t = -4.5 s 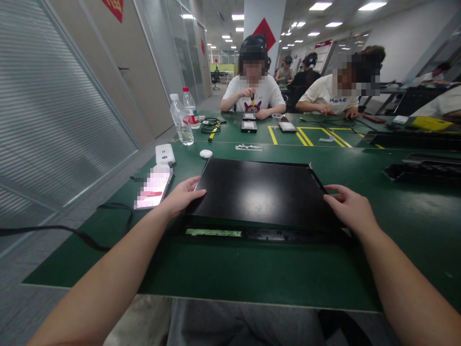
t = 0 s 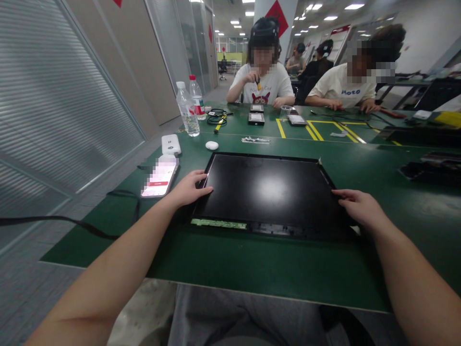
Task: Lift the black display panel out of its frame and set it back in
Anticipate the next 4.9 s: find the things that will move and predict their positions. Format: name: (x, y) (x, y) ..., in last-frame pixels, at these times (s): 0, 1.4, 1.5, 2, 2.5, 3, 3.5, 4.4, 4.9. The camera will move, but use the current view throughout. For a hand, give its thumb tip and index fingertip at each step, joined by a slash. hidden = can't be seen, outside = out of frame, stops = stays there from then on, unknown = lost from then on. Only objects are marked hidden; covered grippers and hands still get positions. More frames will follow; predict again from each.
left hand: (213, 188)/(210, 178) (214, 189)/(211, 178) (214, 189)/(212, 178) (214, 189)/(211, 178) (214, 189)/(211, 179) (217, 214)/(228, 197) (212, 216)/(228, 203) (212, 216)/(227, 211) (216, 216)/(229, 213)

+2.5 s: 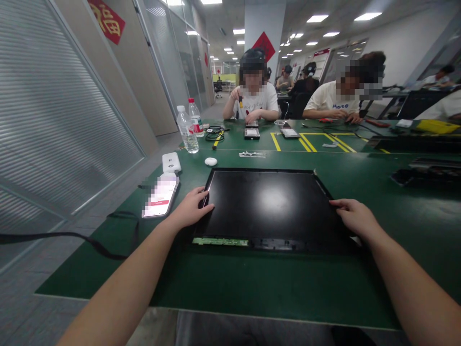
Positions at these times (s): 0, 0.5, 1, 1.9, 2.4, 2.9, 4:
left hand: (215, 204)/(211, 194) (219, 230)/(228, 213) (213, 233)/(229, 219) (214, 232)/(229, 227) (217, 233)/(230, 229) (215, 202)/(220, 195) (205, 201)/(211, 195)

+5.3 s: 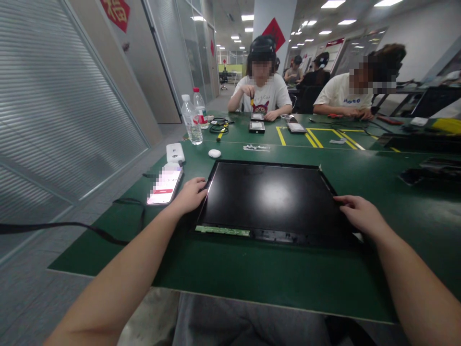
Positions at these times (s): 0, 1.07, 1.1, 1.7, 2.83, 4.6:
black display panel: (272, 197) (269, 193) (269, 193) (269, 194) (270, 181) (394, 187)
left hand: (207, 190)/(211, 188) (214, 181)/(212, 171) (214, 181)/(213, 172) (209, 183)/(211, 179) (207, 171)/(207, 163) (207, 191)/(211, 181)
right hand: (340, 207)/(332, 200) (341, 209)/(332, 201) (340, 209)/(332, 201) (340, 207)/(331, 200) (341, 193)/(340, 191) (407, 199)/(424, 204)

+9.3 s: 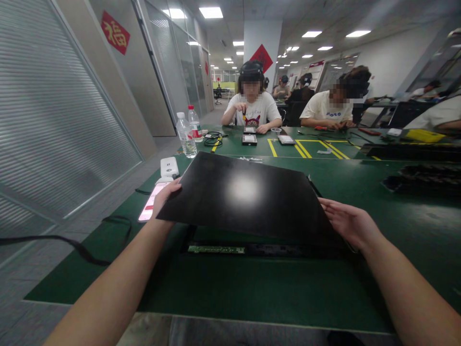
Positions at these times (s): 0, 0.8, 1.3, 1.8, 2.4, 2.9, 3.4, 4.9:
black display panel: (250, 199) (256, 199) (259, 202) stops
left hand: (183, 184)/(189, 178) (197, 190)/(200, 185) (203, 194)/(207, 188) (206, 198)/(210, 191) (203, 197)/(209, 194) (202, 197)/(208, 195) (201, 197)/(205, 195) (203, 198)/(210, 192)
right hand: (328, 206)/(319, 199) (328, 202)/(327, 195) (330, 202)/(330, 198) (329, 204)/(329, 200) (326, 206)/(327, 204) stops

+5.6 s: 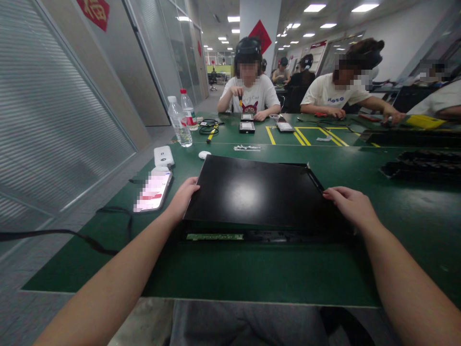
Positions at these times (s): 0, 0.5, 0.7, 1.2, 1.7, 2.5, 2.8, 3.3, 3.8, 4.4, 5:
left hand: (200, 188)/(205, 182) (203, 185)/(206, 176) (207, 186)/(204, 179) (206, 189)/(202, 185) (208, 193)/(205, 190) (208, 195)/(203, 191) (209, 196)/(204, 192) (208, 196)/(205, 191) (213, 217)/(218, 195) (205, 231)/(223, 204) (205, 229)/(224, 203)

